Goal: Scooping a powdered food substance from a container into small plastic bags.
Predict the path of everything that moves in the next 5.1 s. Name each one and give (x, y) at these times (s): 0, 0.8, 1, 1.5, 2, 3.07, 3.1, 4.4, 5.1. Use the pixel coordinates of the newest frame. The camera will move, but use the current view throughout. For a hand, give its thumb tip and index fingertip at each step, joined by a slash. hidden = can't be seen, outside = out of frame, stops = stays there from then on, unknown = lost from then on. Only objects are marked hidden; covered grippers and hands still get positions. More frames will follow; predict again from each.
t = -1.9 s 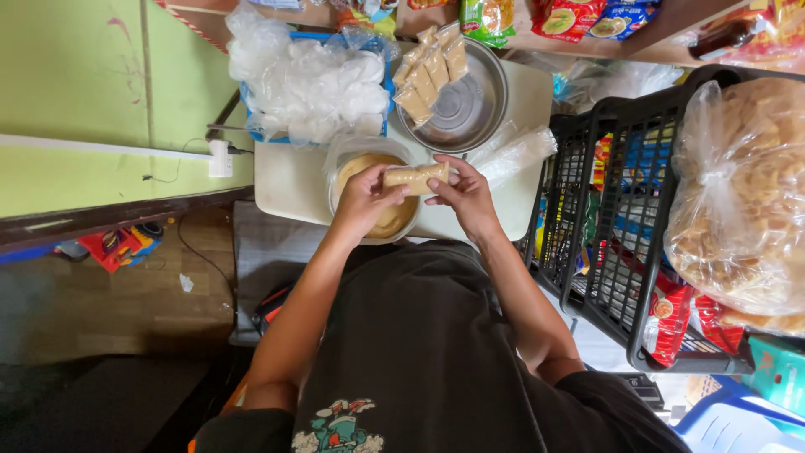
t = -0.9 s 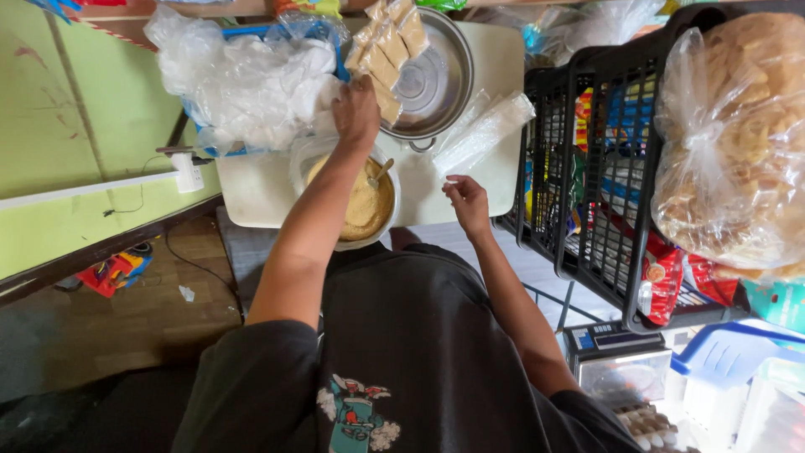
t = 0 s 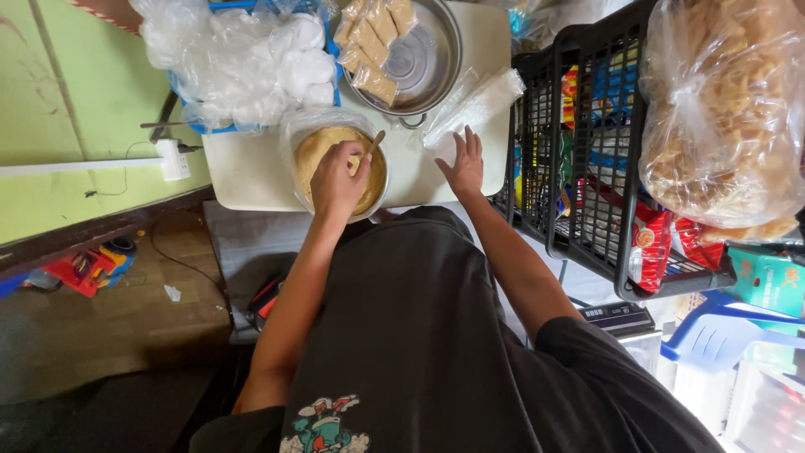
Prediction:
small clear plastic bag for tan powder: hidden (401, 176) (385, 178) (346, 190) (341, 191) (284, 201) (283, 202) (311, 193) (307, 197)
metal spoon: (374, 146) (374, 146) (374, 146) (374, 146) hidden (371, 159) (372, 159) (378, 140) (356, 156)
left hand: (369, 156)/(360, 150) (406, 199)/(389, 157) (378, 197)/(375, 168) (356, 220)/(340, 175) (326, 221)/(323, 210) (301, 206)/(284, 199) (300, 206)/(283, 201) (302, 200)/(301, 190) (312, 199)/(301, 191)
right hand: (439, 160)/(455, 134) (403, 186)/(415, 189) (394, 181)/(410, 182) (363, 196)/(363, 182) (365, 192)/(366, 188) (371, 148)/(376, 133) (372, 150)/(374, 138) (401, 111)/(392, 122) (365, 136)/(357, 144)

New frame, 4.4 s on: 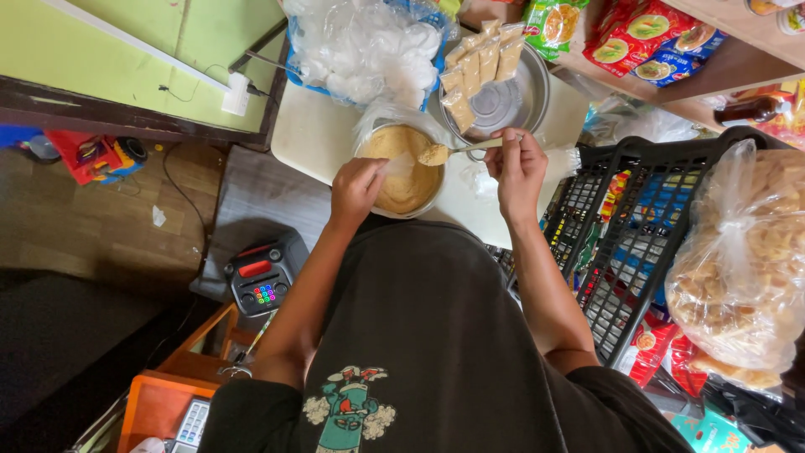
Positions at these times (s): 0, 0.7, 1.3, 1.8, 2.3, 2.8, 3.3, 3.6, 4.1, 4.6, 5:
metal spoon: (460, 148) (434, 154) (442, 132) (420, 164) (446, 146) (410, 167) (438, 140) (426, 179) (446, 160) (415, 163) (444, 139)
right hand: (511, 132)/(496, 138) (468, 139)/(456, 143) (492, 126)/(479, 128) (424, 150)/(419, 155) (492, 127)/(477, 134) (424, 161)/(418, 159) (470, 132)/(460, 134) (431, 167)/(430, 168) (482, 141)/(470, 146) (431, 157)/(427, 155) (490, 131)/(477, 134)

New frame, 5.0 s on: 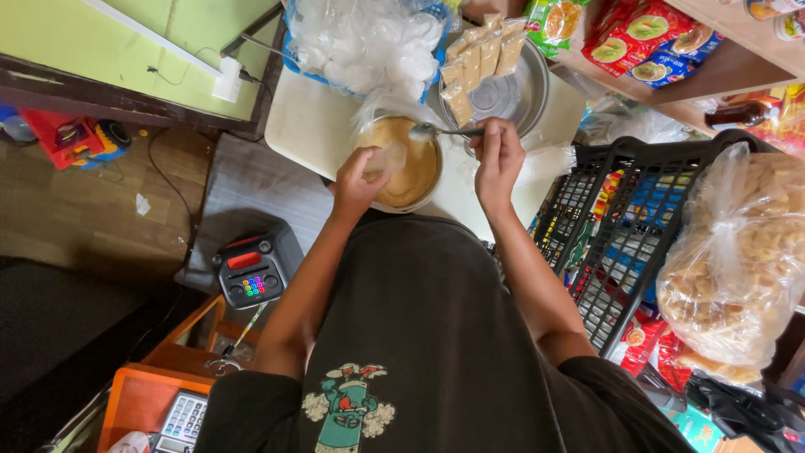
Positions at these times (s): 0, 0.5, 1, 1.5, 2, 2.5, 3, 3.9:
metal spoon: (447, 132) (425, 176) (453, 148) (419, 151) (451, 122) (419, 163) (454, 139) (439, 123)
right hand: (493, 125)/(480, 128) (433, 162)/(431, 167) (491, 132)/(477, 137) (446, 139)/(438, 141) (499, 120)/(486, 120) (429, 150)/(423, 156) (501, 121)/(487, 127) (475, 117)/(464, 119)

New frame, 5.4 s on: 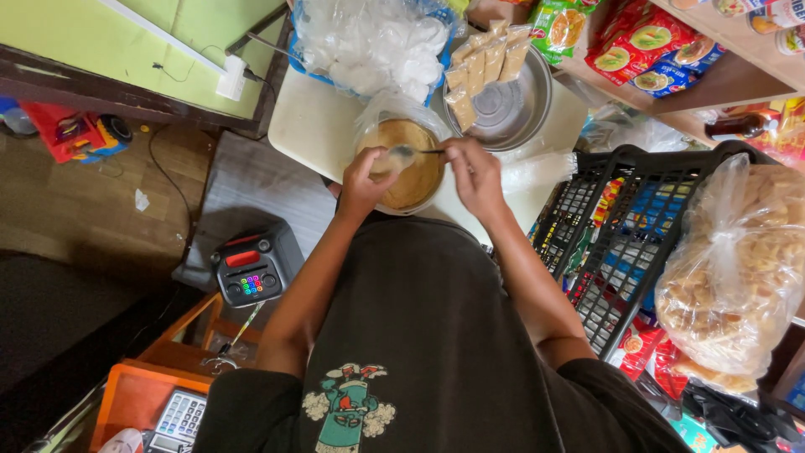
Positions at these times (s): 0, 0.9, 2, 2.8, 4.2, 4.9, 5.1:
metal spoon: (421, 151) (434, 166) (445, 126) (434, 157) (432, 164) (458, 154) (458, 154)
left hand: (394, 170)/(385, 151) (394, 170)/(385, 150) (394, 168)/(384, 147) (395, 172)/(386, 151) (395, 166)/(377, 144) (419, 154)/(414, 147) (406, 141)/(394, 142)
right hand: (451, 148)/(445, 146) (456, 149)/(447, 157) (489, 123)/(477, 124) (459, 141)/(449, 148) (445, 161)/(447, 150) (401, 177)/(399, 154) (402, 175)/(400, 150)

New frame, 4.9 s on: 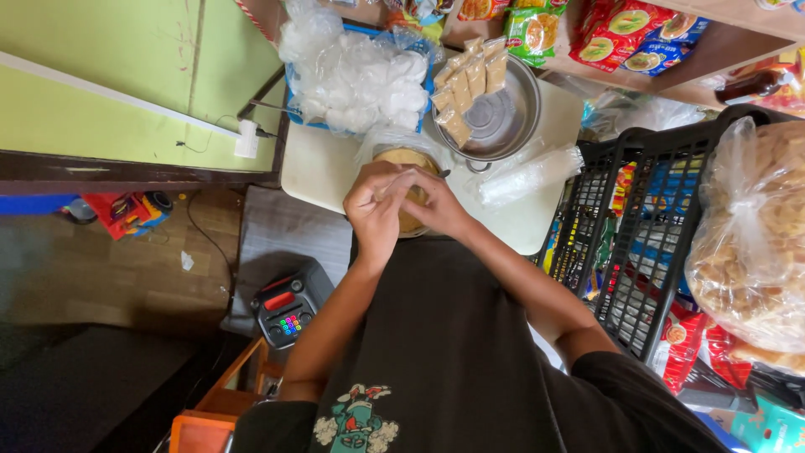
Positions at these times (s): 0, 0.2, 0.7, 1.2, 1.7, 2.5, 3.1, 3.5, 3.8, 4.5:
small clear plastic bag for tan powder: (394, 186) (391, 184) (398, 170) (395, 178) (408, 171) (416, 164) (420, 163) (423, 180) (427, 175) (426, 188)
left hand: (408, 180)/(401, 175) (395, 170)/(383, 174) (393, 175)/(391, 174) (347, 161)/(355, 159) (388, 173)/(367, 157) (413, 174)/(411, 171) (414, 183)/(412, 173) (414, 177)/(414, 166) (426, 202)/(426, 175) (406, 191)/(414, 167)
right hand: (401, 203)/(394, 182) (400, 202)/(394, 178) (413, 191)/(415, 163) (407, 200)/(408, 175) (419, 190)/(423, 167) (427, 180)/(427, 164) (431, 175)/(425, 169) (435, 174)/(430, 171) (442, 170)/(438, 165) (426, 213)/(429, 184)

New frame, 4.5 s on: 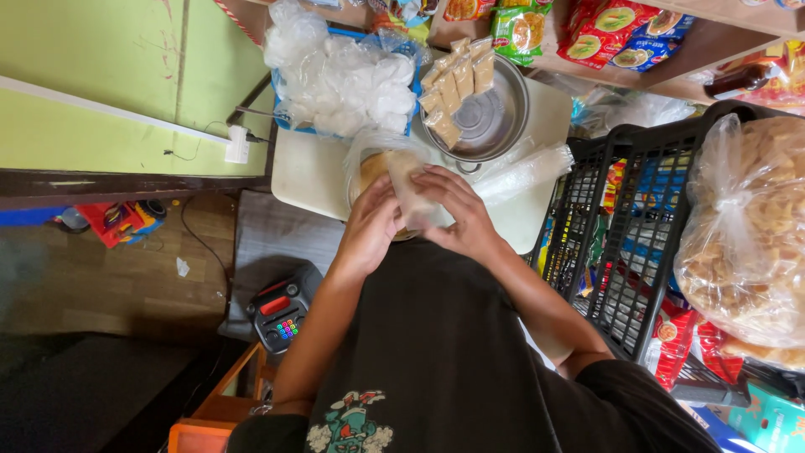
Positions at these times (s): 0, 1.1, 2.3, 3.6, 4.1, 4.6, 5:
small clear plastic bag for tan powder: (416, 196) (455, 147) (482, 70) (458, 109) stops
empty clear plastic bag: hidden hidden hidden hidden (517, 176) (516, 172) (472, 182)
left hand: (397, 198)/(406, 174) (456, 147)/(451, 135) (480, 63)/(472, 51) (390, 184)/(387, 181) (406, 209)/(402, 205) (436, 209)/(431, 205) (466, 192)/(465, 169)
right hand: (418, 220)/(420, 192) (474, 151)/(474, 138) (516, 168)/(521, 163) (498, 197)/(502, 196) (493, 196)/(497, 194) (484, 179)/(486, 176) (492, 172)/(492, 166)

